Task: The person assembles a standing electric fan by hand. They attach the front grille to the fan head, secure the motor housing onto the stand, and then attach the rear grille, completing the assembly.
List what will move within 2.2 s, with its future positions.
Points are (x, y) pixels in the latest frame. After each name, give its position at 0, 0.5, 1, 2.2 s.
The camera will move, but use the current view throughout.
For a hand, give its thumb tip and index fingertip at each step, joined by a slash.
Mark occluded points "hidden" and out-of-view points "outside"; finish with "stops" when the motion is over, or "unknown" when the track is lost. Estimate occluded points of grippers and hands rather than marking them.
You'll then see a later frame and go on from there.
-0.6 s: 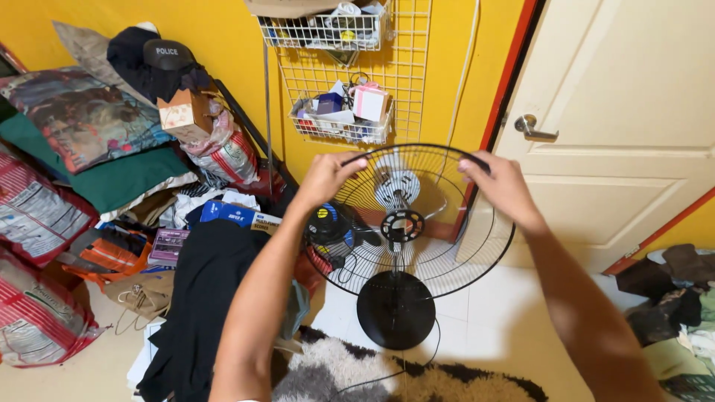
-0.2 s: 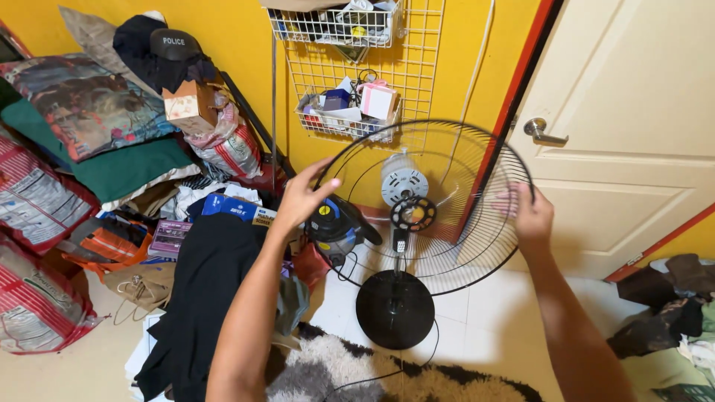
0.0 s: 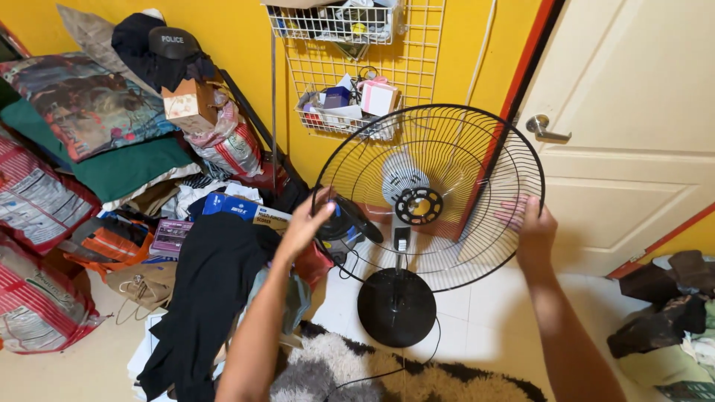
round black wire fan grille: (425, 201) (416, 198) (415, 195) (413, 190)
left hand: (332, 204)/(333, 190) (316, 192)/(327, 191) (321, 185)/(321, 193) (329, 184)/(333, 188)
right hand: (534, 199)/(516, 197) (521, 202)/(501, 205) (520, 190)/(507, 191) (506, 185)/(499, 186)

